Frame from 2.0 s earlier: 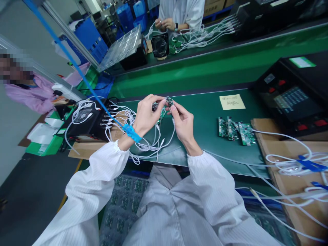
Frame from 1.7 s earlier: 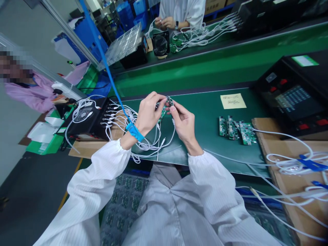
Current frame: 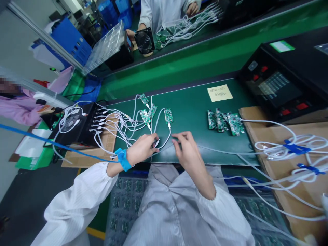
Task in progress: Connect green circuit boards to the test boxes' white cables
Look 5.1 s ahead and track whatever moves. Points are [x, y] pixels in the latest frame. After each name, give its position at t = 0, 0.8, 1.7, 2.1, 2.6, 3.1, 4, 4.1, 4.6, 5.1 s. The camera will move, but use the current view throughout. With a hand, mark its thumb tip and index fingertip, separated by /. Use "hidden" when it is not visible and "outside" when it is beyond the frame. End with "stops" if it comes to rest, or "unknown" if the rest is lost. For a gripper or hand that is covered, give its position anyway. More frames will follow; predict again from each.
green circuit board: [155, 142] [142, 142] [136, 132] [139, 132] [140, 131] [141, 132] [145, 134] [145, 133] [148, 134] [150, 132]
white cable: [157, 143] [148, 143] [145, 151] [144, 149] [145, 148] [147, 149] [149, 151] [149, 150] [153, 150] [155, 151]
left hand: [158, 150]/[159, 142] [147, 146]/[149, 144] [137, 111]/[145, 121] [134, 105]/[142, 122] [138, 107]/[142, 121] [139, 108]/[142, 121] [145, 111]/[147, 127] [146, 110]/[150, 126] [149, 112]/[151, 130] [151, 109]/[156, 126]
right hand: [175, 138]/[170, 135] [145, 148]/[145, 145] [141, 153]/[142, 151] [144, 152]/[140, 151] [146, 152]/[141, 151] [148, 153]/[143, 151] [149, 153]/[144, 152] [149, 152]/[145, 150] [151, 150]/[146, 151] [158, 147]/[150, 143]

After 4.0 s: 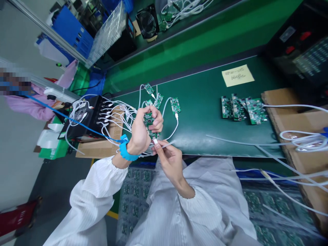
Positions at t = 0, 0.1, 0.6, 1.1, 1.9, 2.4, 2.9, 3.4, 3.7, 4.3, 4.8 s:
green circuit board: [150, 124] [150, 123] [154, 125] [155, 122] [169, 126] [173, 127] [178, 128] [179, 128] [166, 134] [168, 132] [165, 134]
white cable: [155, 141] [155, 141] [158, 140] [159, 141] [159, 142] [160, 142] [161, 140] [166, 139] [156, 141] [160, 149] [161, 149]
left hand: [150, 100]/[153, 116] [151, 98]/[156, 115] [154, 100]/[156, 120] [156, 97]/[163, 115] [167, 137]/[168, 127] [162, 149]/[166, 131] [159, 148]/[168, 134] [152, 138]/[157, 128] [159, 136]/[159, 131] [162, 128]/[160, 127] [160, 128]/[161, 127]
right hand: [155, 144]/[151, 143] [155, 143]/[151, 141] [158, 141]/[153, 142] [165, 138]/[157, 134] [165, 138]/[158, 128] [166, 136]/[167, 129] [171, 134]/[176, 122] [172, 133]/[184, 115] [163, 142]/[167, 119] [166, 139]/[165, 121] [164, 140]/[164, 123]

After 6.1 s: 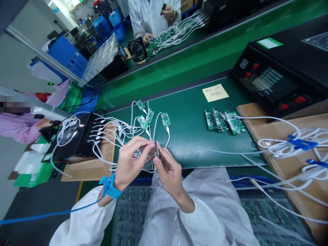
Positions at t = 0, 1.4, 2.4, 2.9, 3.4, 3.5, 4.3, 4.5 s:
green circuit board: [156, 150] [164, 149] [167, 150] stops
stack of green circuit boards: [217, 121] [217, 121] [217, 121] [217, 121] [219, 114] [219, 112] [205, 115] [191, 116]
green circuit board: [235, 122] [235, 122] [235, 122] [235, 122] [232, 118] [232, 116] [215, 125] [200, 124]
white cable: [153, 167] [156, 165] [161, 164] stops
white cable: [248, 118] [248, 118] [248, 118] [248, 118] [243, 119] [240, 118] [227, 117] [276, 123]
translucent grey tube: [139, 158] [150, 147] hidden hidden hidden hidden hidden hidden
left hand: [151, 146]/[155, 144] [117, 154]/[113, 143] [102, 157]/[87, 155] [157, 143]/[156, 163] unknown
right hand: [155, 159]/[155, 143] [161, 151]/[168, 138] [167, 154]/[176, 140] [259, 151]/[256, 140] [234, 123]/[236, 119] [229, 124]/[235, 119] [226, 122]/[222, 116] [281, 127]/[277, 116]

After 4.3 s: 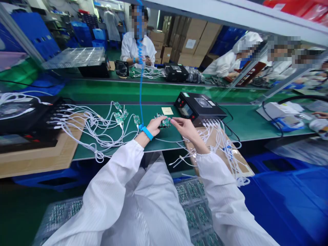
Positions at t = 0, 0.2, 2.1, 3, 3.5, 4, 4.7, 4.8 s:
stack of green circuit boards: [162, 121] [154, 120] [168, 118] [169, 121] stops
green circuit board: [167, 122] [159, 121] [176, 116] [180, 115] stops
white cable: [172, 120] [188, 126] [182, 120] [185, 121] stops
left hand: [168, 116]/[167, 116] [159, 115]/[158, 115] [177, 111]/[172, 114] [180, 111]/[175, 113] [177, 111]/[173, 113] [177, 111]/[174, 113] [179, 114]/[174, 117] [179, 114]/[175, 118]
right hand: [171, 120]/[170, 119] [189, 126]/[188, 122] [183, 121]/[183, 122] [186, 122]/[182, 120] [184, 122]/[181, 122] [186, 121]/[182, 121] [184, 122]/[183, 125] [184, 122]/[182, 125]

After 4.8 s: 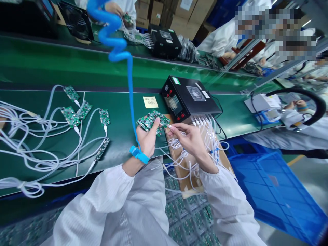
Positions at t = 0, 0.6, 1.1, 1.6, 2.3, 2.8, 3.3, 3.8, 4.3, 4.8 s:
stack of green circuit boards: [150, 122] [143, 116] [151, 122] [156, 124] [159, 126] [157, 126] [158, 127] [159, 128] [159, 131] [151, 127]
green circuit board: [163, 120] [157, 114] [162, 114] [166, 115] [164, 117] [163, 117] [164, 117] [164, 117] [160, 116] [155, 115]
translucent grey tube: hidden [149, 148] [175, 127] [174, 124] [173, 123] [172, 123] [172, 123] [173, 123] [175, 124] hidden
left hand: [162, 116]/[157, 119] [157, 113]/[150, 115] [166, 117]/[158, 116] [167, 119]/[163, 118] [168, 121]/[164, 117] [168, 122]/[164, 119] [168, 122]/[163, 118] [168, 123]/[165, 121] [168, 125]/[167, 124] [161, 124]/[154, 118]
right hand: [170, 126]/[167, 128] [148, 150]/[147, 150] [173, 122]/[171, 121] [172, 123]/[168, 120] [172, 122]/[171, 121] [172, 121]/[171, 121] [172, 121]/[171, 122] [173, 121]/[172, 122] [172, 122]/[170, 121] [157, 117]/[156, 117]

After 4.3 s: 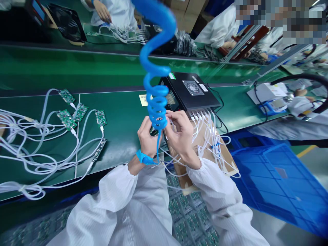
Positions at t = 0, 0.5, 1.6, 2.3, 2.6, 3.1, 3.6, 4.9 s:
stack of green circuit boards: [154, 129] [146, 125] [148, 154] [157, 158] [157, 161] [158, 162] [163, 166] [144, 145]
green circuit board: [154, 114] [150, 112] [147, 126] stops
white cable: hidden hidden [171, 161] [181, 161] [176, 162] [184, 147] [177, 153] [165, 147]
translucent grey tube: [169, 121] hidden [153, 139] stops
left hand: [162, 123]/[162, 121] [156, 122]/[149, 116] [161, 157]/[158, 153] [170, 167]/[167, 161] [170, 171]/[166, 166] [167, 165]/[171, 157] [167, 168]/[175, 165] [148, 136]/[147, 136]
right hand: [165, 119]/[164, 117] [152, 114]/[150, 115] [178, 163]/[170, 159] [184, 161]/[184, 160] [182, 159]/[185, 159] [186, 145]/[189, 145] [184, 146]/[180, 149] [167, 152]/[166, 151]

